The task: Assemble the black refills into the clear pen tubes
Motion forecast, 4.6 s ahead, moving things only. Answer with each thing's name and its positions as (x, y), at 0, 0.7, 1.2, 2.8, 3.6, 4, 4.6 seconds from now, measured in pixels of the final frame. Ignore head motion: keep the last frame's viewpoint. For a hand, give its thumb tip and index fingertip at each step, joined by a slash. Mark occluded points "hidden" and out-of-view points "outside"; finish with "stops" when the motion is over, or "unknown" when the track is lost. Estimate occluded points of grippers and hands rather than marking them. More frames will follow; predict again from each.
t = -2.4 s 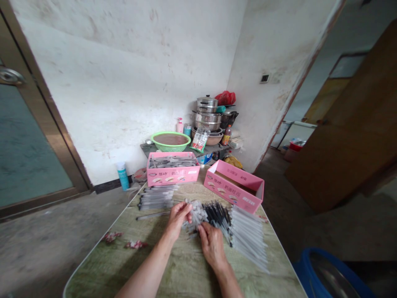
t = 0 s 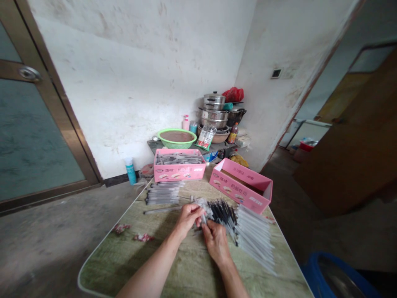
clear pen tube: (203, 219) (204, 222) (209, 239) (217, 230) (256, 216) (252, 215) (253, 214)
left hand: (206, 209)/(205, 216) (204, 207)/(204, 213) (206, 211)/(207, 218) (201, 211)/(200, 209) (199, 211)/(200, 209) (183, 202)/(187, 199) (174, 209)/(176, 207)
right hand: (202, 223)/(202, 235) (204, 222)/(201, 236) (209, 221)/(197, 231) (218, 214)/(208, 220) (249, 223)/(247, 218) (240, 219)/(239, 215) (237, 219)/(237, 215)

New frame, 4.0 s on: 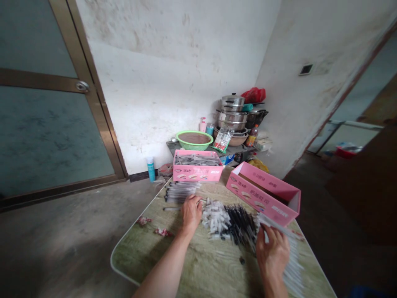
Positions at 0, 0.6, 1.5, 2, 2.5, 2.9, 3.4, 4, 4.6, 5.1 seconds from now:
clear pen tube: (176, 209) (176, 209) (201, 198) (207, 207) (207, 206) (207, 206) (207, 206) (207, 206) (201, 203) (202, 203)
black pen refill: hidden hidden (220, 225) (222, 223) (221, 222) (221, 221) (220, 222) (221, 222) (228, 222) (234, 228)
left hand: (201, 203)/(204, 200) (191, 209)/(193, 208) (200, 194)/(201, 194) (212, 202)/(213, 206) (212, 201)/(211, 207) (213, 201)/(212, 207) (213, 201)/(212, 207) (212, 201)/(212, 207) (206, 197)/(205, 201) (208, 198)/(208, 203)
right hand: (262, 229)/(261, 225) (259, 228)/(258, 224) (224, 227)/(222, 239) (227, 225)/(220, 236) (225, 226)/(223, 241) (224, 227)/(224, 239) (224, 227)/(224, 241) (225, 226)/(224, 241) (233, 225)/(233, 232) (238, 229)/(239, 229)

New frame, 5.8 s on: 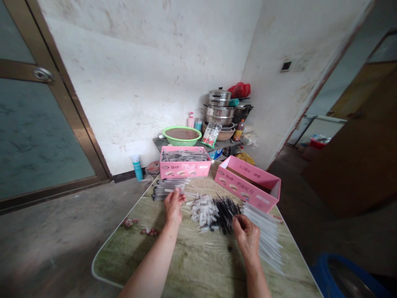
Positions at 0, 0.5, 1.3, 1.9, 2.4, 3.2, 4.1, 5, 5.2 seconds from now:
clear pen tube: (176, 191) (207, 209) (210, 213) (209, 214) (210, 213) (210, 221) (211, 217) (243, 217) (264, 216)
left hand: (180, 188)/(181, 191) (206, 204)/(210, 205) (207, 202)/(208, 206) (207, 202)/(207, 206) (206, 201)/(208, 205) (205, 200)/(205, 206) (208, 204)/(209, 207) (204, 208)/(205, 208) (205, 210)/(205, 208)
right hand: (234, 218)/(232, 222) (227, 217)/(222, 222) (213, 221)/(213, 233) (212, 221)/(211, 232) (214, 220)/(210, 232) (210, 221)/(210, 227) (215, 219)/(210, 230) (239, 215)/(239, 213) (258, 222)/(257, 217)

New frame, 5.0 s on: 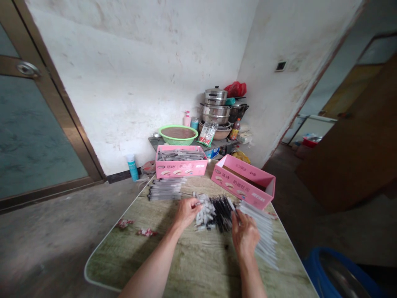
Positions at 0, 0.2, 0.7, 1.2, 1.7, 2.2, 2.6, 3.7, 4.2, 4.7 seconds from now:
clear pen tube: (239, 214) (259, 213) (256, 211) (256, 211) (256, 211) hidden hidden hidden hidden hidden
clear pen tube: hidden hidden hidden hidden (166, 202) (171, 182) (180, 191) (193, 199) stops
black pen refill: hidden hidden hidden hidden hidden (221, 214) (207, 217) (210, 213) stops
left hand: (201, 206)/(201, 207) (201, 209)/(201, 207) (181, 196)/(185, 189) (178, 202)/(182, 198) (179, 199)/(181, 198) (170, 186)/(169, 184) (181, 187)/(182, 188) (199, 196)/(199, 200) stops
right hand: (235, 213)/(235, 211) (254, 219)/(253, 214) (249, 220)/(247, 216) (243, 217)/(242, 213) (241, 215)/(239, 213) (224, 216)/(222, 212) (210, 218)/(206, 232) (213, 214)/(206, 224) stops

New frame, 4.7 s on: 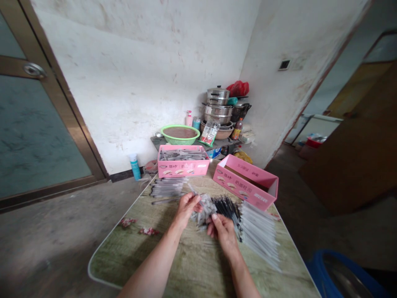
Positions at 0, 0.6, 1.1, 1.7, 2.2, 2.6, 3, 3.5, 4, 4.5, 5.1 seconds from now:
clear pen tube: (196, 199) (197, 199) (196, 199) (193, 196) (187, 194) (195, 197) (173, 189) (204, 206) (207, 212) (216, 229) (209, 219)
black pen refill: (210, 214) (209, 215) (208, 216) (208, 218) (214, 217) (211, 213) (225, 216) hidden hidden hidden hidden
left hand: (202, 196)/(200, 200) (203, 197)/(201, 200) (203, 197)/(201, 200) (199, 195)/(198, 198) (192, 191)/(192, 194) (202, 196)/(201, 199) (178, 187)/(179, 190) (206, 203)/(208, 204) (200, 198)/(202, 197) (210, 212)/(214, 210) (207, 203)/(199, 211)
right hand: (212, 216)/(208, 224) (211, 217)/(210, 225) (210, 217)/(210, 222) (210, 219)/(213, 225) (217, 220)/(218, 225) (215, 218)/(212, 217) (228, 217)/(227, 220) (217, 217)/(214, 216) (213, 220)/(210, 230) (214, 219)/(207, 229) (207, 220)/(206, 225)

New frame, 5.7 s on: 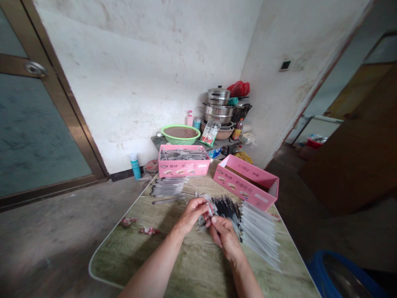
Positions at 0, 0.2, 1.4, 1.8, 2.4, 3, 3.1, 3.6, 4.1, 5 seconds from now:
clear pen tube: (213, 218) (211, 213) (257, 211) (260, 212) (258, 212) hidden hidden hidden hidden hidden
clear pen tube: hidden hidden hidden hidden (169, 196) (177, 183) (180, 185) (191, 192) (195, 199) (195, 199)
black pen refill: hidden hidden hidden hidden hidden (222, 213) (217, 213) (213, 215) (213, 214) (210, 216)
left hand: (210, 205)/(211, 209) (209, 203)/(209, 205) (207, 208)/(211, 202) (208, 212)/(212, 208) (182, 202)/(183, 199) (181, 186)/(178, 182) (182, 186)/(180, 183) (196, 193)/(195, 190) (201, 196)/(201, 197) (201, 195)/(201, 198)
right hand: (214, 216)/(207, 227) (210, 216)/(208, 221) (244, 214)/(243, 208) (252, 220)/(250, 216) (239, 215)/(237, 213) (224, 217)/(223, 213) (221, 217)/(217, 215) (216, 216)/(210, 225) (216, 215)/(210, 225) (212, 217)/(213, 223)

